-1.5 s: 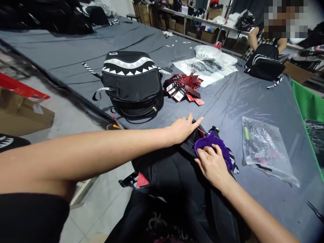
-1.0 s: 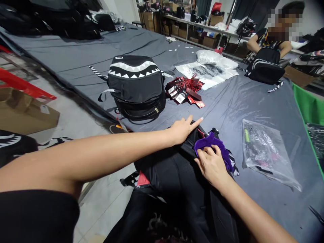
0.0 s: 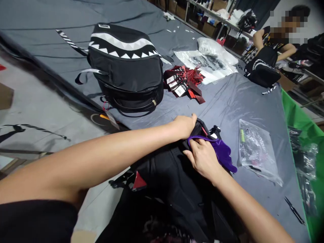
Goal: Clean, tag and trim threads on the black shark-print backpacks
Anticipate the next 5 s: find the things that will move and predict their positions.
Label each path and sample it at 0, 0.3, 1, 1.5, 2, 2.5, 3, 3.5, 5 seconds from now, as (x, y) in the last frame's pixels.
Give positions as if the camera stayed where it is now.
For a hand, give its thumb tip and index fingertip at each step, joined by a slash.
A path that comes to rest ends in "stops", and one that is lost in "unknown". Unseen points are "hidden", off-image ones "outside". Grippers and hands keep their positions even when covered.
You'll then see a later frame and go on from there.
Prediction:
black shark-print backpack: (180, 177) (179, 174) (180, 177) (182, 173) stops

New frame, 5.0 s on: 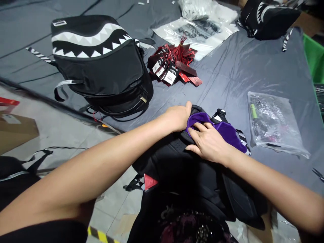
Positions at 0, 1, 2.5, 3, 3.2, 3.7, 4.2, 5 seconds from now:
black shark-print backpack: (191, 163) (185, 153) (185, 160) (189, 178) (189, 178) (183, 168) (183, 163) (186, 146)
purple cloth: (219, 132) (277, 77) (232, 111) stops
small black and pink card: hidden hidden (283, 153) (259, 203) (236, 198) (208, 144) hidden hidden
left hand: (187, 122)/(189, 110) (191, 122)/(190, 110) (193, 124)/(190, 109) (251, 188)/(256, 187) (230, 194)/(233, 192) (177, 148)/(160, 118) (178, 138)/(168, 119) (176, 138)/(166, 122)
right hand: (187, 148)/(191, 134) outside (293, 158)/(283, 152) (270, 214)/(274, 222) (261, 183)/(246, 171) (225, 154)/(216, 151) (201, 137)/(198, 143) (184, 130)/(182, 129)

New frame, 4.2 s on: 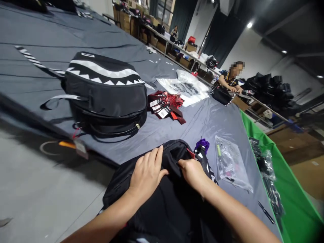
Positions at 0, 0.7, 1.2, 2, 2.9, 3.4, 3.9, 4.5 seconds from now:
black shark-print backpack: (165, 192) (170, 174) (176, 177) (182, 197) hidden (215, 117) (216, 113) (216, 113)
left hand: (165, 166)/(162, 147) (164, 165)/(163, 149) (167, 166)/(163, 147) (167, 166)/(159, 156) unknown
right hand: (184, 166)/(181, 171) (171, 158)/(169, 157) (199, 179)/(195, 178) (203, 192)/(203, 190) unknown

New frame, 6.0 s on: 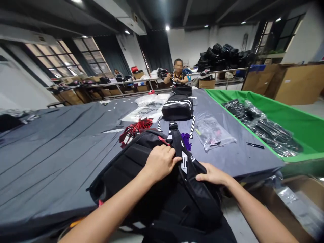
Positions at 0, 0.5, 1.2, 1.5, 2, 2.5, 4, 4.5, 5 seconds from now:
black shark-print backpack: (157, 182) (157, 188) (157, 187) (155, 188) (155, 184) (154, 184) (147, 180) stops
purple cloth: (186, 140) (186, 140) (186, 140) (186, 140) (184, 142) (189, 135) (192, 160) stops
left hand: (180, 159)/(172, 159) (158, 157)/(150, 158) (170, 162)/(166, 161) (171, 161)/(170, 161) (174, 161)/(172, 160) stops
right hand: (195, 181)/(189, 169) (193, 176)/(190, 169) (183, 162)/(185, 163) (177, 160)/(179, 162) (185, 139)/(185, 139) (193, 127)/(192, 131) (175, 157)/(176, 154) (177, 159)/(175, 156) (180, 163)/(177, 156)

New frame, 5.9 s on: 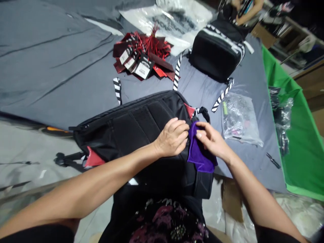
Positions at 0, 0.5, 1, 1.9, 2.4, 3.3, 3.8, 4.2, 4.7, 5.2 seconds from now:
black shark-print backpack: (144, 138) (151, 148) (155, 142) (162, 145) (163, 145) (153, 140) (147, 142) (144, 162) (179, 209) (184, 192)
purple cloth: (201, 148) (205, 147) (203, 148) (204, 149) (201, 145) (204, 141) (222, 118) (201, 120) stops
left hand: (186, 138)/(189, 134) (185, 134)/(184, 128) (185, 131)/(184, 130) (185, 134)/(183, 132) (185, 135)/(182, 131) (185, 132)/(182, 131) (186, 136)/(181, 137) unknown
right hand: (196, 132)/(194, 124) (193, 134)/(191, 125) (191, 133)/(190, 126) (193, 127)/(191, 131) (193, 130)/(190, 131) (197, 133)/(193, 129) (244, 103)/(242, 97) (184, 192)/(176, 169) (202, 195)/(195, 185) (197, 177)/(192, 174)

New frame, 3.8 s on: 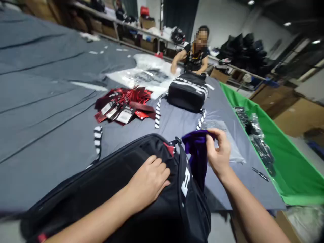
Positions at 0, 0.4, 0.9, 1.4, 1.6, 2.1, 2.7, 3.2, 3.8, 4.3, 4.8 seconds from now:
black shark-print backpack: (127, 196) (119, 229) outside outside outside (172, 236) (173, 226) (172, 226) (170, 231) (174, 236) (174, 233)
purple cloth: (196, 152) (175, 162) (175, 162) (175, 162) (175, 162) (175, 162) (175, 162) (175, 162) (175, 162) (178, 142) (209, 154)
right hand: (209, 137)/(206, 133) outside/(155, 225) outside/(180, 239) (186, 224)/(179, 223) (186, 203)/(185, 200) (178, 181)/(177, 151) (179, 180)/(178, 152) (178, 179)/(178, 152) (175, 178)/(176, 151) (190, 157)/(190, 151) (225, 137)/(223, 139)

